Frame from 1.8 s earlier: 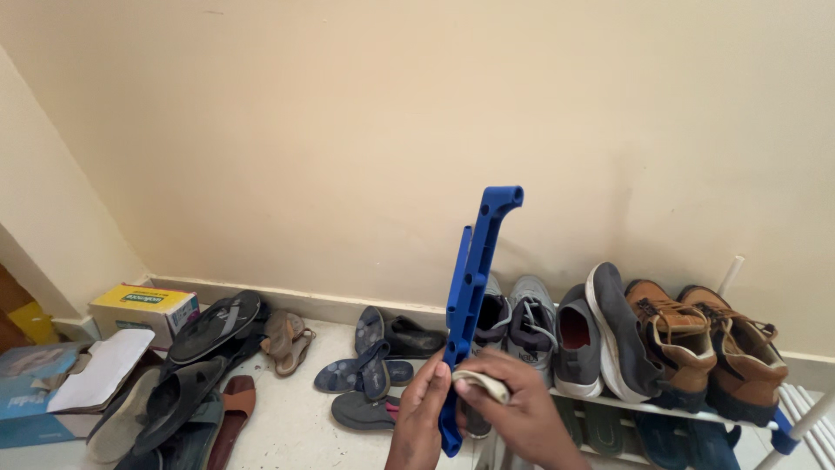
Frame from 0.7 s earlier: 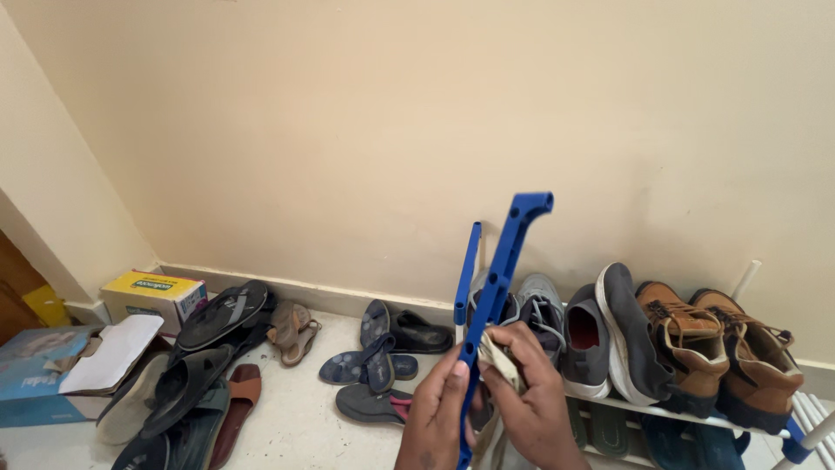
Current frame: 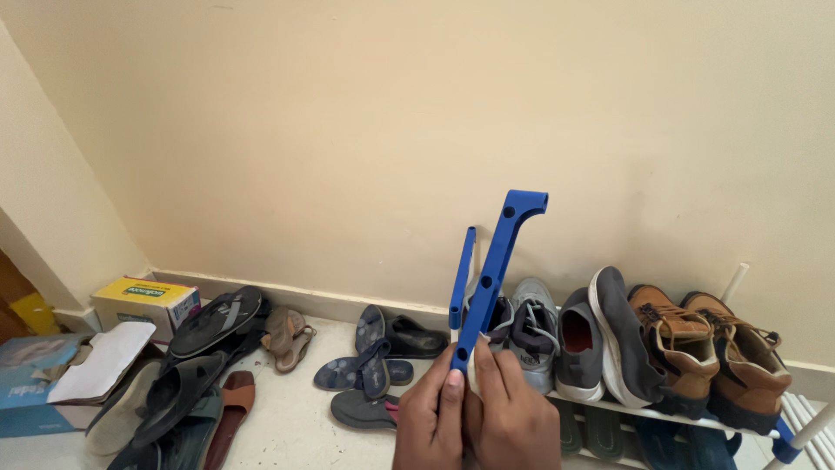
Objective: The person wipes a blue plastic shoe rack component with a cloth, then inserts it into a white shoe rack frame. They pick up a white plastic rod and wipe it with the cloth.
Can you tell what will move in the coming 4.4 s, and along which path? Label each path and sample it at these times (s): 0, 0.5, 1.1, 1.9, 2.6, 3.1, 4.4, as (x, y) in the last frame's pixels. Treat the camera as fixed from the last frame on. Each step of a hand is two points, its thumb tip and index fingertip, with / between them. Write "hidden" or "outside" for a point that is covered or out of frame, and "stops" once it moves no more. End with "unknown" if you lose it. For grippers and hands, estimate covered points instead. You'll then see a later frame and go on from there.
blue plastic shoe rack bracket: (472, 324) (469, 322) (473, 321) (470, 325) (502, 335) (490, 329) (499, 329)
off-white cloth: (475, 379) (515, 416) (525, 412) (491, 421) (521, 420) (517, 426) (535, 406)
left hand: (454, 371)/(459, 341) (443, 364)/(463, 343) (450, 361)/(469, 342) (453, 373)/(464, 341) (477, 387)/(489, 355) (473, 378)/(482, 344) (478, 380)/(492, 350)
right hand: (468, 380)/(478, 337) (522, 350)/(513, 338) (549, 312)/(532, 310) (486, 327)/(486, 309) (526, 319)/(551, 336) (517, 333)/(518, 314) (539, 280)/(549, 260)

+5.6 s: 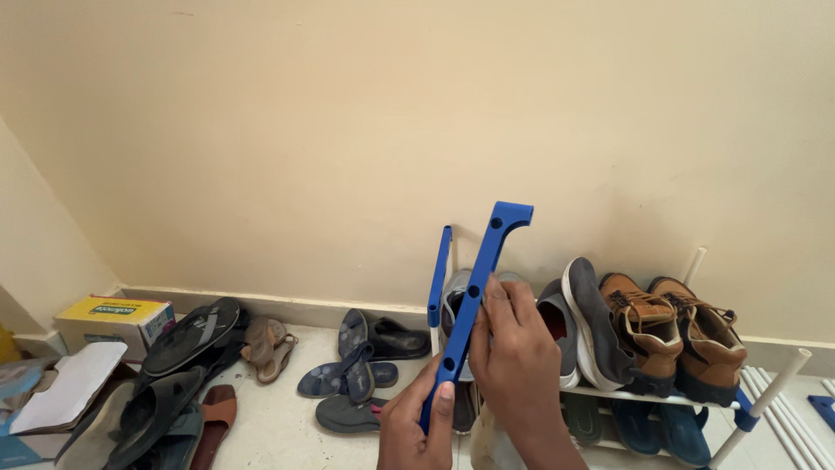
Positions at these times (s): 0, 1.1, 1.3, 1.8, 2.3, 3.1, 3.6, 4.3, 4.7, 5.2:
blue plastic shoe rack bracket: (461, 332) (461, 336) (459, 338) (454, 337) (462, 347) (467, 347) (481, 351) (474, 367) (476, 371) (477, 377)
off-white cloth: (489, 431) (528, 377) (515, 383) (490, 401) (501, 402) (527, 402) (538, 400) (542, 400) (519, 410) (505, 416)
left hand: (444, 383)/(441, 350) (436, 379)/(457, 365) (440, 381)/(453, 356) (441, 387)/(446, 359) (449, 392)/(452, 367) (441, 386)/(469, 383) (456, 390)/(478, 385) (476, 311)/(493, 314) (467, 314)/(488, 301) (465, 321)/(477, 296)
right hand: (479, 309)/(486, 279) (527, 249)/(536, 236) (497, 258)/(503, 242) (483, 285)/(489, 259) (492, 287)/(494, 280) (524, 281)/(520, 252) (521, 277)/(524, 255) (546, 299)/(544, 295) (496, 305)/(516, 285) (486, 317)/(491, 291)

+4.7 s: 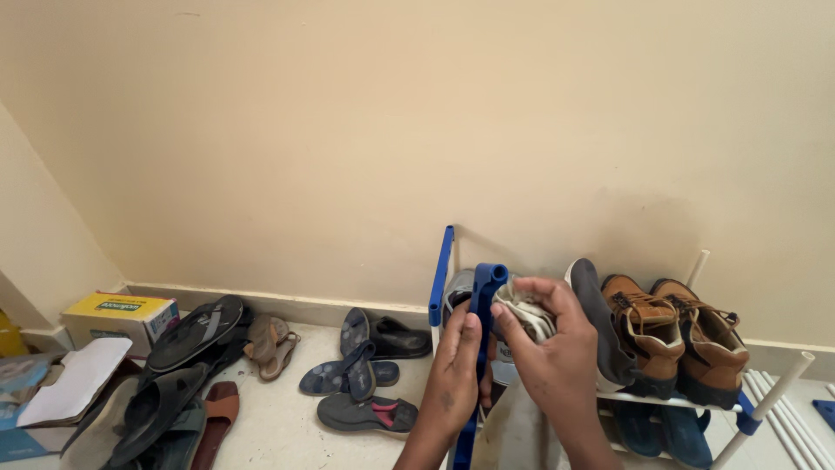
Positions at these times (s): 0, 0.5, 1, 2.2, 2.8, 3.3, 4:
blue plastic shoe rack bracket: (479, 372) (480, 379) (482, 371) (464, 333) (433, 369) (443, 377) (455, 377)
off-white cloth: (521, 411) (507, 418) (507, 436) (509, 436) (542, 415) (520, 415) (498, 421)
left hand: (470, 315)/(492, 304) (468, 323)/(481, 299) (472, 327)/(488, 305) (465, 334)/(462, 315) (433, 337)/(442, 331) (438, 337)/(457, 329) (448, 339)/(469, 329)
right hand: (499, 307)/(520, 288) (490, 319)/(495, 293) (489, 313)/(500, 300) (487, 332)/(485, 305) (555, 309)/(559, 296) (534, 324)/(527, 317) (482, 324)/(489, 307)

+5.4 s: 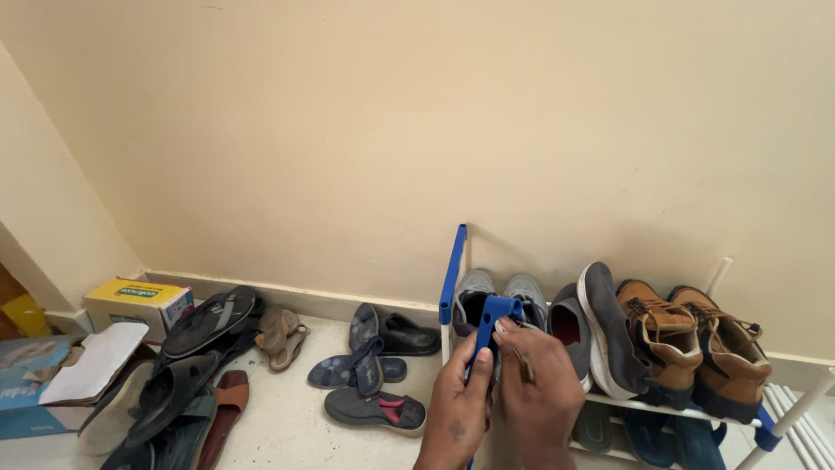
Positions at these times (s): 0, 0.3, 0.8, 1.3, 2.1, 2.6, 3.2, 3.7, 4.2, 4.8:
blue plastic shoe rack bracket: (480, 346) (490, 366) (484, 340) (489, 338) (455, 337) (457, 375) (466, 377) (461, 364) stops
off-white cloth: (500, 431) (505, 405) (501, 443) (504, 453) (517, 425) (536, 418) (535, 409) (524, 415) (508, 422) (505, 413)
left hand: (487, 349)/(494, 329) (489, 345)/(501, 331) (487, 345)/(497, 325) (496, 344)/(497, 323) (459, 336)/(448, 313) (447, 332)/(471, 316) (460, 348)/(472, 315) (476, 347)/(466, 313) (475, 352)/(462, 316) (481, 350)/(468, 310)
right hand: (504, 343)/(508, 336) (520, 331)/(537, 333) (501, 333)/(504, 321) (510, 328)/(515, 314) (521, 326)/(524, 313) (552, 322)/(566, 325) (576, 322)/(567, 310) (525, 335)/(523, 302) (490, 317)/(487, 297) (493, 304)/(487, 290)

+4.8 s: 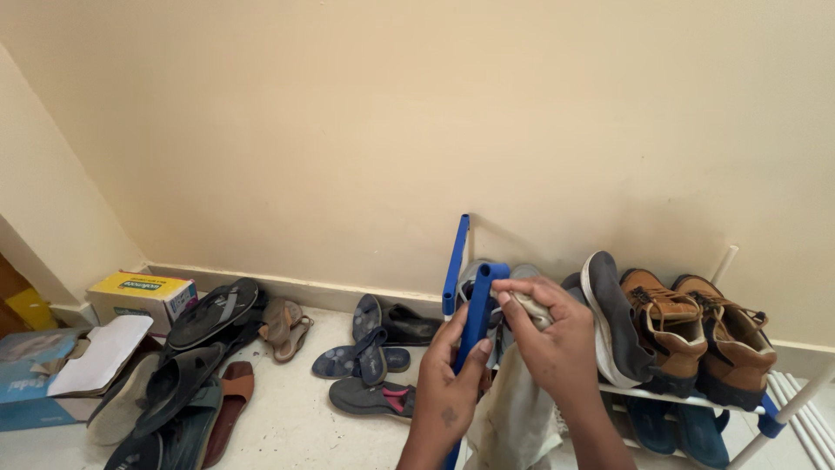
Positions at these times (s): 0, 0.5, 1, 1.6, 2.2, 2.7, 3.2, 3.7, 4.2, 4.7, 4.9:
off-white cloth: (514, 405) (505, 409) (509, 417) (509, 422) (510, 427) (525, 421) (515, 425) (533, 425) (522, 443) (508, 422) (496, 424)
left hand: (489, 342)/(475, 302) (494, 342)/(479, 302) (496, 350)/(486, 305) (494, 350)/(486, 302) (489, 351)/(482, 307) (488, 351)/(483, 309) (486, 355)/(484, 310) (490, 366)/(495, 318) (479, 363)/(484, 320) stops
right hand: (501, 296)/(496, 282) (499, 295)/(505, 285) (511, 300)/(522, 293) (508, 314)/(512, 300) (503, 323)/(508, 307) (523, 319)/(520, 306) (515, 330)/(518, 324) (526, 328)/(549, 331) (516, 346)/(521, 347) (520, 318)/(549, 319) (509, 333)/(515, 339)

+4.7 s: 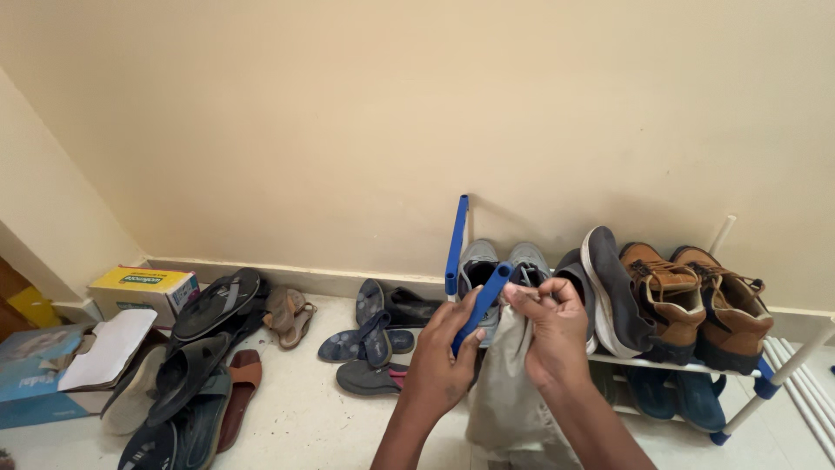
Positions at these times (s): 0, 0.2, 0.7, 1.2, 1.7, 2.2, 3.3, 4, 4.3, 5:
blue plastic shoe rack bracket: (461, 338) (457, 339) (453, 333) (438, 356) (445, 367) (448, 355) (453, 355) (457, 354) (454, 355) (449, 365)
off-white cloth: (506, 392) (494, 394) (511, 393) (499, 391) (501, 405) (512, 415) (502, 448) (492, 443) (491, 439) (494, 428)
left hand: (484, 329)/(481, 285) (479, 331)/(477, 289) (475, 329)/(479, 284) (456, 327)/(447, 295) (437, 324)/(450, 296) (426, 305)/(440, 288) (445, 310)/(456, 286) (453, 316)/(462, 290) (449, 314)/(460, 292) (456, 324)/(464, 300)
right hand: (514, 292)/(542, 291) (504, 307)/(510, 312) (508, 295)/(522, 297) (521, 297)/(514, 281) (511, 320)/(497, 300) (500, 338)/(493, 311) (470, 351)/(464, 331) (470, 344)/(473, 328) (478, 356)/(464, 330) (478, 367)/(467, 348)

